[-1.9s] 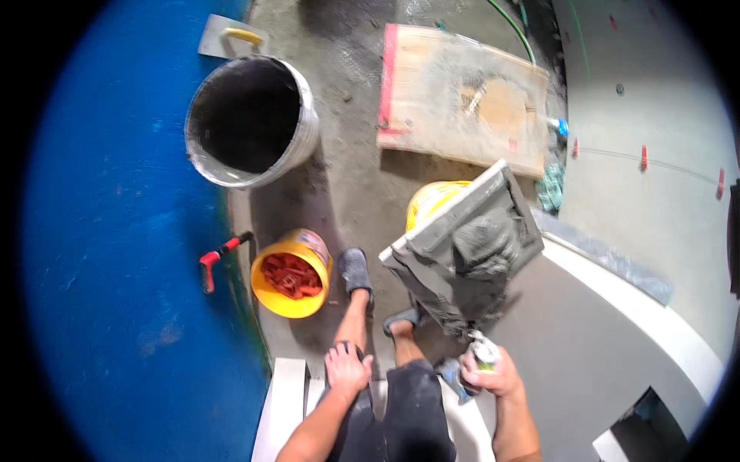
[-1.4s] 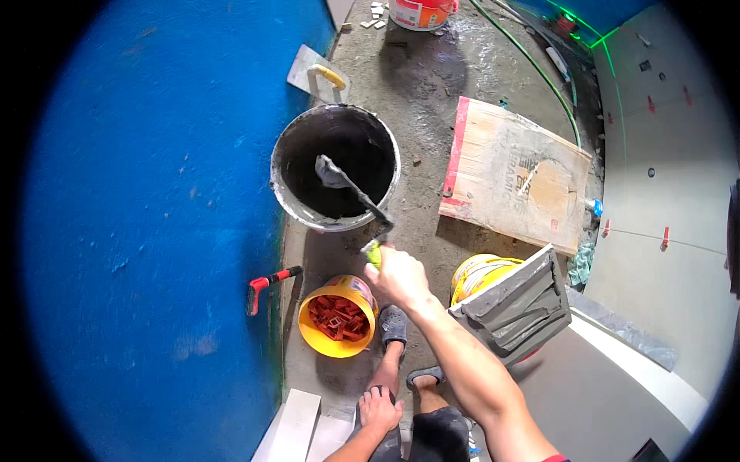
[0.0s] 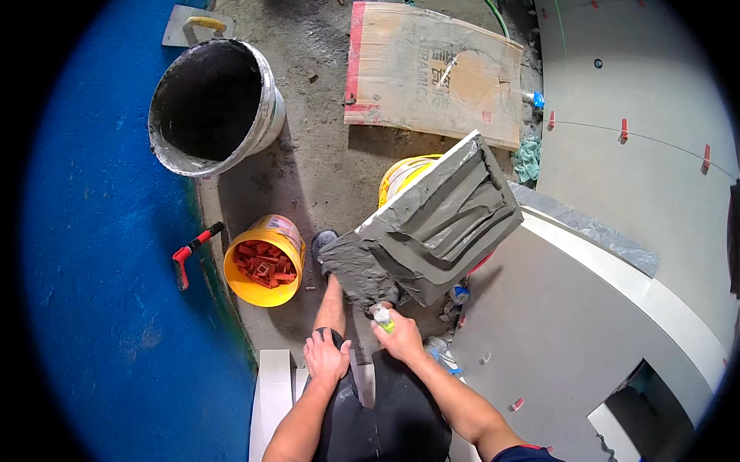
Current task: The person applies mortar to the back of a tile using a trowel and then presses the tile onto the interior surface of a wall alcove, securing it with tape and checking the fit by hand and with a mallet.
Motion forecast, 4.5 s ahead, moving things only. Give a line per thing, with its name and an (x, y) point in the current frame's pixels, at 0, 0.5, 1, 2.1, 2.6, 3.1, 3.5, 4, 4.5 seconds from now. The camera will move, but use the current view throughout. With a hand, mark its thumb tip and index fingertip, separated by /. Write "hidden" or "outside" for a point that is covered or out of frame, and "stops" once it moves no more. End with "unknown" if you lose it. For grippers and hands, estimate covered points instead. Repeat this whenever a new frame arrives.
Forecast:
trowel with green handle: (365, 284) (357, 294) (215, 139) (241, 160) (241, 160) (241, 160) (241, 160) hidden hidden
mortar-backed tile: (444, 218) (444, 218) (444, 218) (459, 222) (461, 229) (461, 233) (460, 277) (495, 358) hidden
left hand: (347, 345)/(327, 332) (348, 347)/(327, 337) (350, 344)/(330, 334) (326, 218)/(334, 230) (317, 218)/(329, 225) (319, 228)/(330, 227) (307, 275)/(323, 265) (267, 371)/(280, 352) outside
right hand: (371, 324)/(379, 317) (375, 333)/(383, 325) (261, 196)/(264, 177) (434, 301)/(416, 297) (446, 292)/(424, 293) (480, 245)/(460, 231) (469, 280)/(451, 266) (475, 356)/(460, 344) unknown

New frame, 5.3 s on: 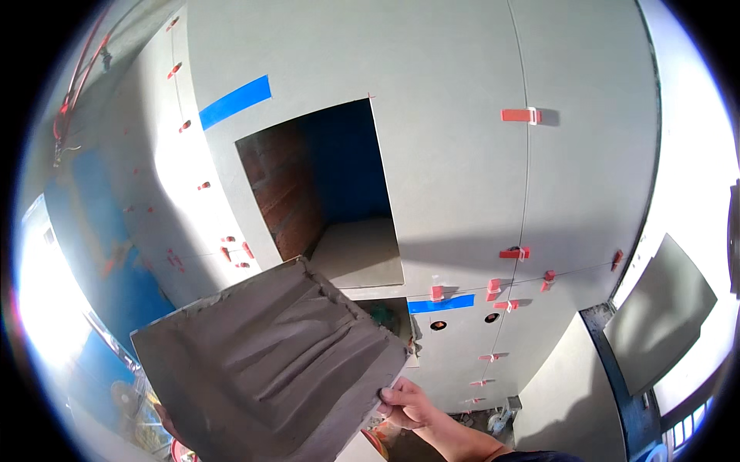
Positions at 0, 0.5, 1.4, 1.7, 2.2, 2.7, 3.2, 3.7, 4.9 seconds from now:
mortar-backed tile: (275, 364) (285, 297) (302, 237) (307, 227) (320, 214) (318, 203) (317, 193) (331, 186) (396, 176)
left hand: (188, 374)/(201, 359) (188, 240)/(209, 234) (241, 162)/(249, 173) (258, 153)/(264, 158) (281, 154)/(284, 141) (276, 152)/(281, 143) (297, 135)/(304, 130) (304, 123)/(312, 115) (383, 100)/(384, 109)
right hand: (385, 390)/(366, 379) (397, 357)/(387, 342) (378, 307)/(370, 299) (379, 293)/(370, 286) (373, 276)/(364, 268) (369, 263)/(360, 258) (370, 254)/(355, 245) (383, 252)/(368, 240) (401, 248)/(416, 220)

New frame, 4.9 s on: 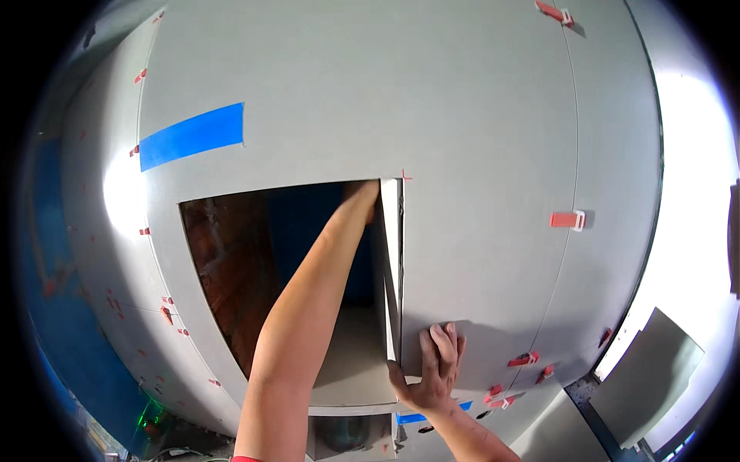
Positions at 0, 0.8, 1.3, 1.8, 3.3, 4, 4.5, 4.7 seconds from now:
mortar-backed tile: (387, 268) (425, 277) (326, 361) (371, 309) (397, 265) (397, 258) (403, 258) (403, 252)
white rubber mallet: hidden hidden hidden hidden (354, 294) (360, 275) (331, 274) (347, 265)
left hand: (375, 165)/(372, 175) (404, 207)/(409, 221) (356, 336)/(356, 314) (383, 357)/(371, 330) (419, 374)/(418, 356) (445, 372)/(436, 323) (459, 350)/(446, 307) (456, 346)/(445, 306)
right hand: (396, 361)/(420, 334) (417, 363)/(435, 337) outside unknown

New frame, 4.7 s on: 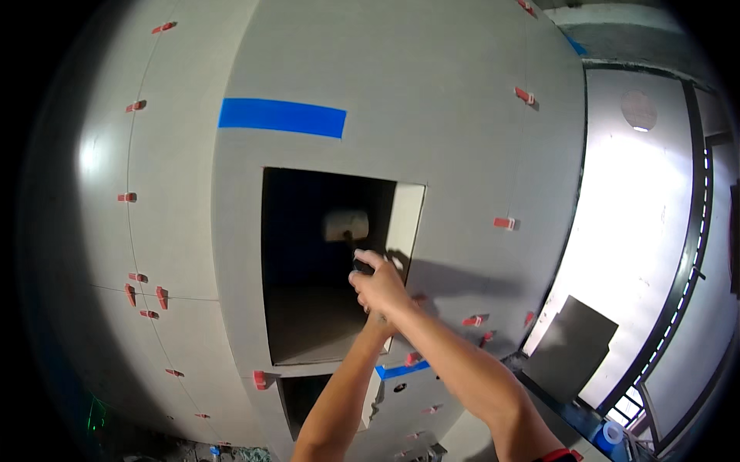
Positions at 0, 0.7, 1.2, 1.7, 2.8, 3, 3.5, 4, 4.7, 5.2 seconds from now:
mortar-backed tile: (398, 233) (397, 234) (395, 243) (396, 239) (398, 241) (398, 236) (393, 256) (393, 239) (401, 228) (395, 233)
white rubber mallet: (350, 241) (364, 247) (349, 269) (344, 273) (352, 260) (361, 256) (377, 256) (340, 255) (357, 231) (340, 250)
left hand: (419, 313)/(409, 282) (413, 308)/(411, 284) (412, 327)/(401, 303) (413, 335)/(406, 313) (408, 329)/(404, 304) (410, 328)/(406, 301) (434, 392)/(412, 368) (417, 308)/(405, 281) (419, 304)/(409, 279) (416, 309)/(414, 294)
right hand: (355, 278)/(359, 257) (374, 277)/(374, 258) (371, 302)/(368, 280) (360, 309)/(362, 286) (364, 299)/(365, 275) (372, 298)/(373, 276) (393, 283)/(392, 265) (361, 287)/(361, 265) (364, 264)/(367, 245) (351, 273)/(355, 255)

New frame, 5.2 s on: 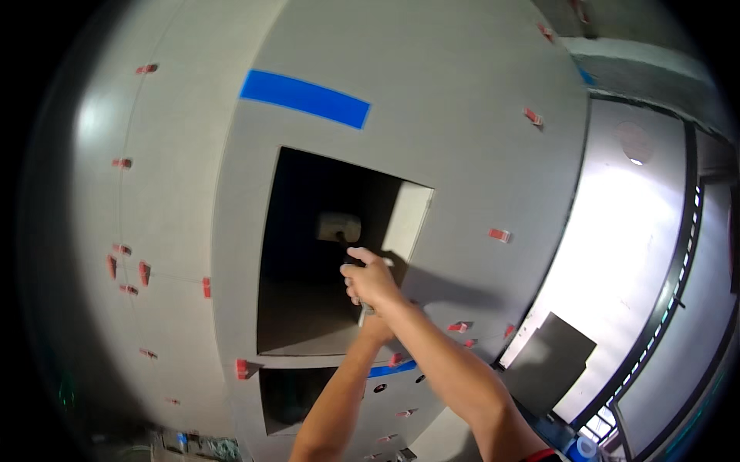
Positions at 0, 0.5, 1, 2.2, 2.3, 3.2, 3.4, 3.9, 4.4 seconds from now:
mortar-backed tile: (400, 231) (400, 240) (406, 236) (410, 231) (409, 234) (410, 228) (406, 229) (395, 261) (395, 261)
white rubber mallet: (343, 241) (338, 262) (338, 256) (377, 246) (361, 251) (379, 246) (377, 253) outside outside
left hand: (411, 309)/(409, 294) (420, 309)/(415, 296) (417, 306)/(410, 288) (412, 306)/(411, 286) (409, 305)/(408, 287) (408, 308)/(407, 283) (410, 307)/(402, 280) (320, 364)/(315, 336) (300, 361)/(302, 344)
right hand: (353, 266)/(357, 249) (349, 275)/(351, 271) (347, 272)/(351, 268) (383, 282)/(382, 263) (380, 284)/(381, 264) (389, 282)/(389, 264) (391, 291)/(390, 270) outside outside

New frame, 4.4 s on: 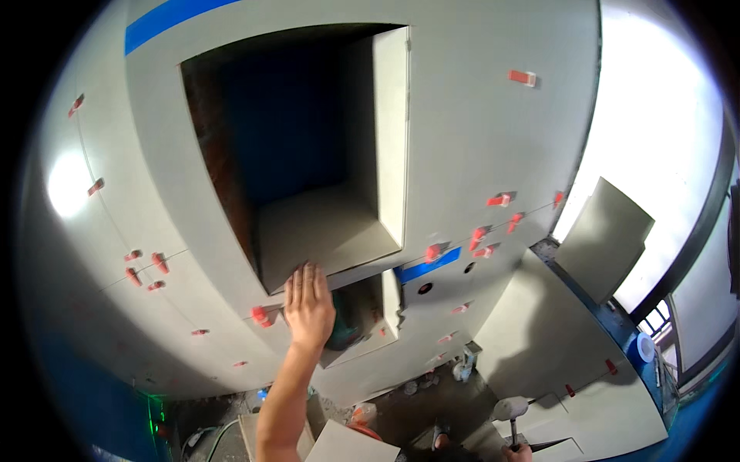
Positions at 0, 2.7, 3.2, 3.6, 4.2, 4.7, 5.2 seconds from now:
roll of blue tape: (641, 348) hidden (502, 392) (504, 404) (492, 399) (504, 407) (494, 409)
left hand: (312, 291)/(309, 271) (421, 393)/(417, 401) (342, 300)/(315, 276) (290, 224)/(271, 217) (380, 291)/(365, 266) (292, 308)/(276, 287) (390, 348)/(380, 332)
right hand: (500, 449)/(507, 445) (612, 347)/(616, 340) (520, 388)/(494, 377) (516, 407)/(510, 392) (504, 403)/(491, 388) (518, 403)/(506, 389) (510, 405)/(496, 391)

